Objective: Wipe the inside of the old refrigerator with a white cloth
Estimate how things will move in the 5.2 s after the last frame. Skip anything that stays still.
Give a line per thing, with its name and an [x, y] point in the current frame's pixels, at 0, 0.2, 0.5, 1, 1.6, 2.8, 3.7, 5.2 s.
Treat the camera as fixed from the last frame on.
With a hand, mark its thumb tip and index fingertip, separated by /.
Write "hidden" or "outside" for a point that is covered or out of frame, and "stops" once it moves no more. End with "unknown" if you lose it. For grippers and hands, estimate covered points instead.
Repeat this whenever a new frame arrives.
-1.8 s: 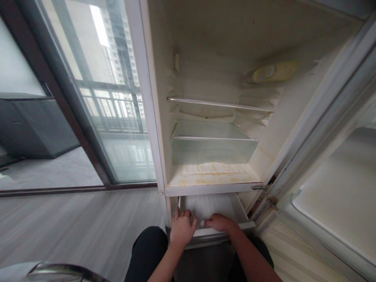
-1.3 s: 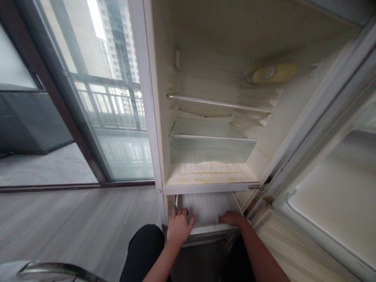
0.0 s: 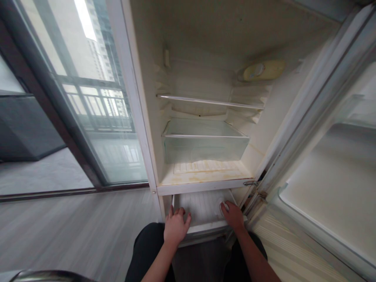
white cloth: [224, 207] [223, 208] [224, 207] [226, 204] [228, 197] [223, 204] stops
right hand: [222, 203]/[223, 205] [223, 203]/[223, 206] [223, 203]/[223, 205] [226, 199]/[226, 202] [227, 200]/[230, 195] [226, 202]/[227, 202] stops

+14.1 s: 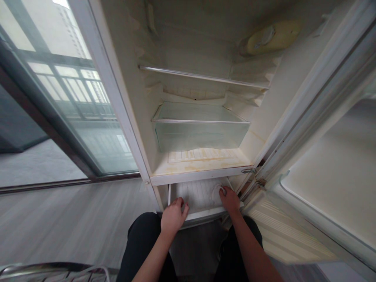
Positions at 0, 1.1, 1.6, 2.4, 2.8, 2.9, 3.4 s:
white cloth: [219, 193] [219, 193] [219, 192] [224, 190] [232, 205] [236, 204] [186, 43]
right hand: [221, 190]/[222, 189] [221, 189]/[222, 189] [221, 189]/[222, 189] [223, 187]/[223, 189] [246, 205]/[237, 196] [259, 203]/[246, 191] [185, 75]/[186, 70]

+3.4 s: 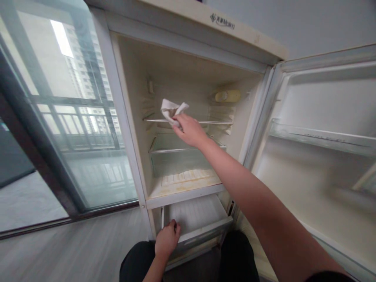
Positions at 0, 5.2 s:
left hand: [178, 224]/[176, 227] [174, 225]/[173, 220]
right hand: [173, 127]/[174, 123] [208, 217]/[212, 216]

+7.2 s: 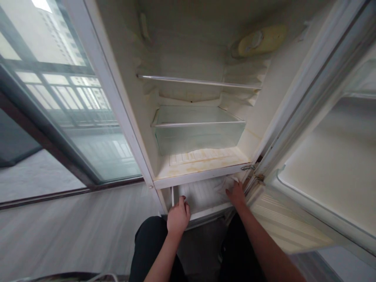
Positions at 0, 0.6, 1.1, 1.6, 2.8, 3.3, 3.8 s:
white cloth: [227, 184] [227, 188] [210, 202] [191, 207] [164, 216] [162, 220] [159, 224]
left hand: [186, 204]/[185, 201] [186, 204]/[185, 201] [186, 203]/[186, 201] [187, 206]/[187, 205] [171, 229]/[172, 223] [178, 232]/[175, 224] [177, 232]/[173, 227]
right hand: [228, 190]/[234, 183] [234, 190]/[235, 192] [219, 223]/[211, 210] [192, 224]/[188, 208] [166, 224]/[164, 214] unknown

